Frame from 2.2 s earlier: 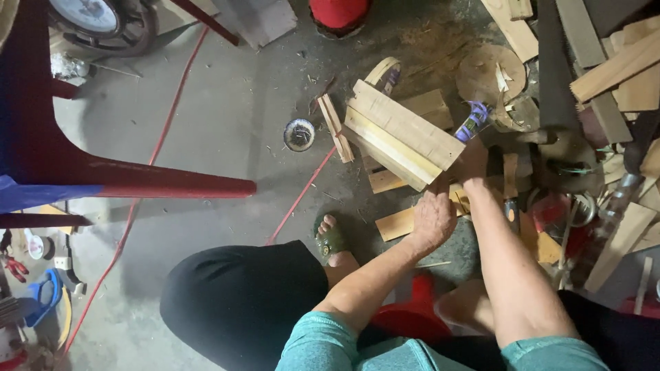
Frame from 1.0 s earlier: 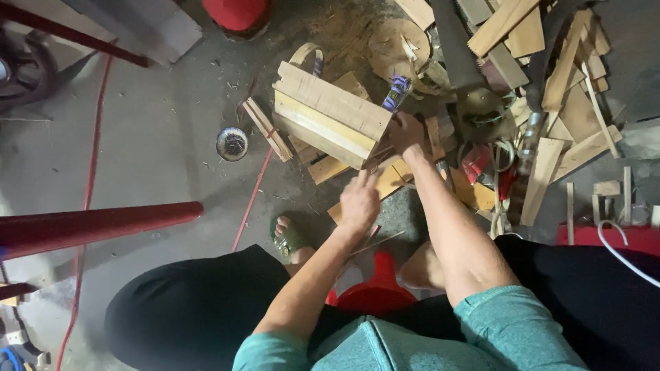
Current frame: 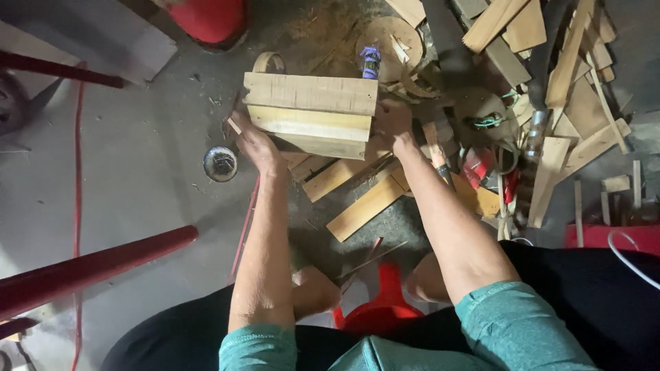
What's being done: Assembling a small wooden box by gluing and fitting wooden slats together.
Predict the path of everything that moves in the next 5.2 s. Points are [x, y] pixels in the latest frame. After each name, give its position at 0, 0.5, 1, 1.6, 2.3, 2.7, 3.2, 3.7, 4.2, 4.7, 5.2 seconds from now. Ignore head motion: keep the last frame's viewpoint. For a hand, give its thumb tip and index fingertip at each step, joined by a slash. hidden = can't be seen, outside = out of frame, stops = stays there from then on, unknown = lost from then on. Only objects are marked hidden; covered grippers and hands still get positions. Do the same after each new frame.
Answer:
wooden slat box with hoops: [310, 113] [310, 126] [311, 127] [306, 127] [324, 129] [338, 114] [348, 114] [345, 110] [335, 105] stops
left hand: [234, 108]/[251, 112] [238, 128]/[258, 122] [244, 136]/[272, 138] [236, 117]/[255, 121] [223, 161]/[232, 163] [222, 176]/[214, 172] [219, 174]/[216, 169] [222, 161]/[218, 158] [342, 188]/[345, 191] [390, 195]/[391, 190] [391, 170]/[391, 168]
right hand: [378, 109]/[378, 118] [371, 132]/[368, 132] [368, 131]/[364, 143] [367, 136]/[368, 133] [377, 127]/[376, 126] [386, 139]/[392, 143] [382, 152]/[391, 148] [382, 142]/[390, 141] [377, 138]/[388, 136] [386, 126]/[390, 131] [381, 132]/[383, 135]

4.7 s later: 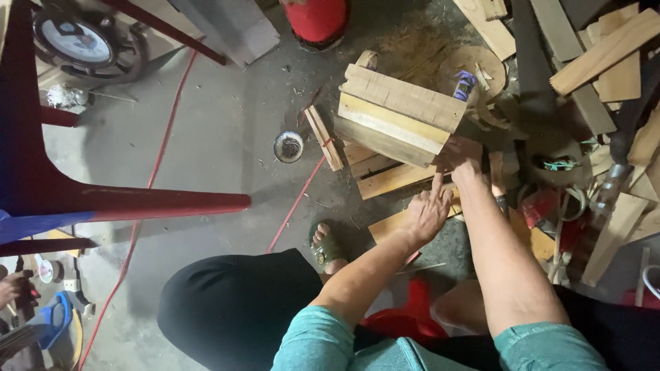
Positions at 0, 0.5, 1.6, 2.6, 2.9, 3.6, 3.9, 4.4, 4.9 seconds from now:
wooden slat box with hoops: [400, 113] [399, 113] [396, 111] [381, 119] [379, 124] [381, 117] [389, 104] [393, 99] [396, 98]
left hand: [443, 205]/[444, 201] [444, 185]/[445, 184] [444, 172]/[442, 182] [431, 175]/[433, 185] [438, 174]/[440, 167] [432, 151]/[418, 152] [417, 149]/[401, 148] [430, 137]/[411, 141] [426, 140]/[411, 144]
right hand: [446, 146]/[449, 152] [441, 149]/[442, 153] [440, 151]/[452, 148] [460, 139]/[456, 144] [450, 131]/[452, 127] [438, 132]/[440, 135] [439, 136]/[440, 138] [434, 134]/[440, 134] [448, 124]/[452, 125]

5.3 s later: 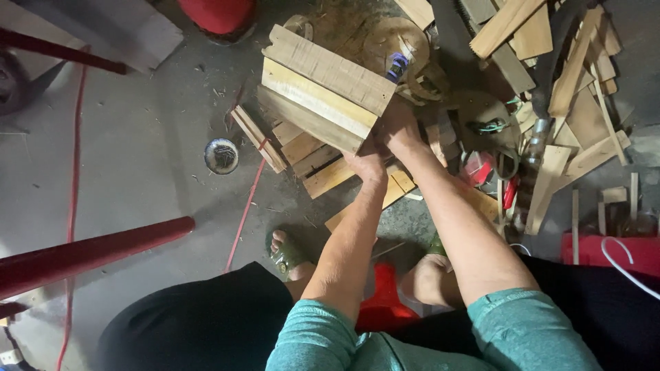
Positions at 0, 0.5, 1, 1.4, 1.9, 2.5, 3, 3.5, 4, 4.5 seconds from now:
left hand: [372, 131]/[356, 135] [349, 133]/[335, 138] [365, 135]/[351, 141] [369, 133]/[356, 136] [366, 134]/[354, 140] [366, 134]/[358, 144] [385, 139]/[391, 143] [386, 135]/[388, 144] [379, 141]/[384, 149] [378, 133]/[381, 143]
right hand: [370, 105]/[384, 107] [356, 121]/[373, 116] [370, 133]/[388, 120] [374, 140]/[393, 121] [388, 130]/[393, 126] [386, 123]/[389, 121] [388, 119]/[390, 108] [391, 123]/[398, 108] [384, 124]/[386, 119] [376, 129]/[380, 128]

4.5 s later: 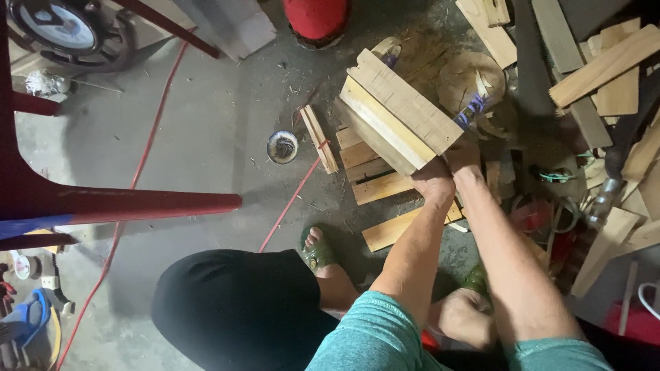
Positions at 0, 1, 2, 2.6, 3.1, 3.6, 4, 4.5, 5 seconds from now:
wooden slat box with hoops: [399, 111] [401, 105] [406, 99] [404, 100] [406, 98] stops
claw hammer with black grip: hidden hidden [506, 206] [504, 207] [507, 212] [481, 209] [479, 208] [479, 208] [500, 212]
left hand: [440, 155]/[441, 166] [444, 157]/[439, 168] [426, 159]/[431, 171] [426, 169]/[420, 173] [431, 165]/[433, 171] [437, 172]/[428, 171] [438, 170]/[427, 171] [441, 172]/[427, 171] [436, 172]/[433, 175]
right hand: [433, 153]/[436, 153] [437, 147]/[446, 143] [506, 165]/[513, 165] [488, 181]/[497, 178] [490, 177]/[483, 199] [463, 181]/[463, 199] [459, 179]/[461, 197] [463, 181]/[462, 195] [487, 182]/[486, 185]

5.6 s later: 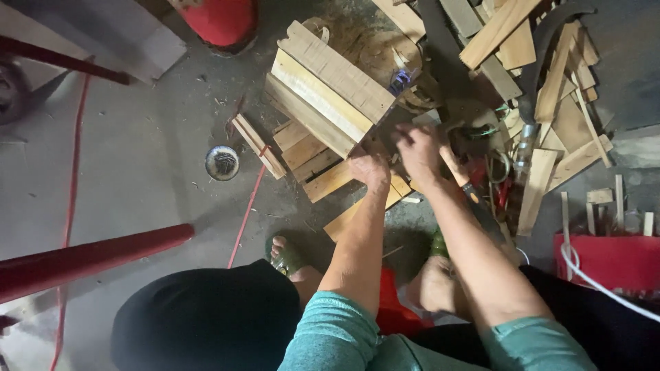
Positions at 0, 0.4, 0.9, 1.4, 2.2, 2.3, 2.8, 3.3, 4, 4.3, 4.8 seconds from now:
claw hammer with black grip: [462, 179] [462, 179] [462, 179] [462, 179] [462, 179] [462, 179] [463, 179] [442, 174] [410, 172] [410, 174] [410, 177]
left hand: [375, 151]/[371, 155] [368, 150]/[369, 153] [367, 166]/[359, 162] [359, 145]/[348, 148] [360, 138]/[348, 143] [359, 140]/[350, 144] [359, 143]/[350, 144] [361, 139]/[353, 140] [359, 146]/[350, 141] stops
right hand: [397, 135]/[403, 134] [376, 131]/[377, 120] [375, 127]/[375, 124] [372, 127]/[385, 120] [398, 118]/[404, 115] [423, 125]/[428, 122] [445, 165]/[455, 146] [429, 151]/[432, 137] [393, 149]/[394, 139] stops

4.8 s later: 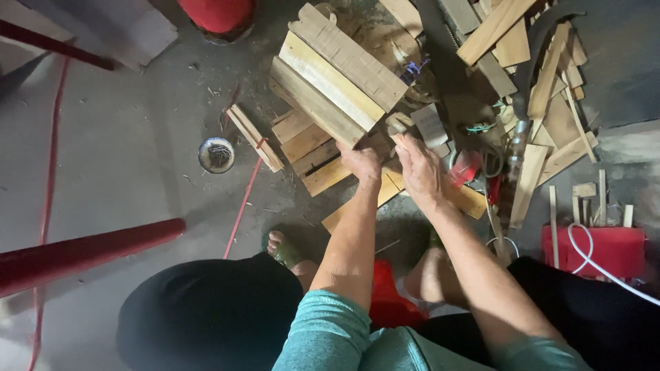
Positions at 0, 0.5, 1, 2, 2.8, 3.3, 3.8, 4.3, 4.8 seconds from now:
claw hammer with black grip: [417, 171] [414, 172] [414, 173] [419, 173] [420, 172] [418, 174] [447, 168] [507, 139] [463, 166]
left hand: [358, 144]/[348, 139] [359, 144]/[347, 137] [357, 146]/[346, 138] [360, 137]/[350, 139] [362, 139]/[350, 139] [361, 136]/[348, 136] [360, 139]/[350, 135] [357, 133]/[346, 135] [375, 128]/[360, 131]
right hand: [397, 148]/[398, 138] [397, 148]/[398, 140] [396, 153]/[398, 142] [400, 151]/[401, 142] [401, 150]/[401, 141] [398, 148]/[401, 140] [426, 149]/[424, 148] [480, 124]/[478, 125] [420, 145]/[413, 131]

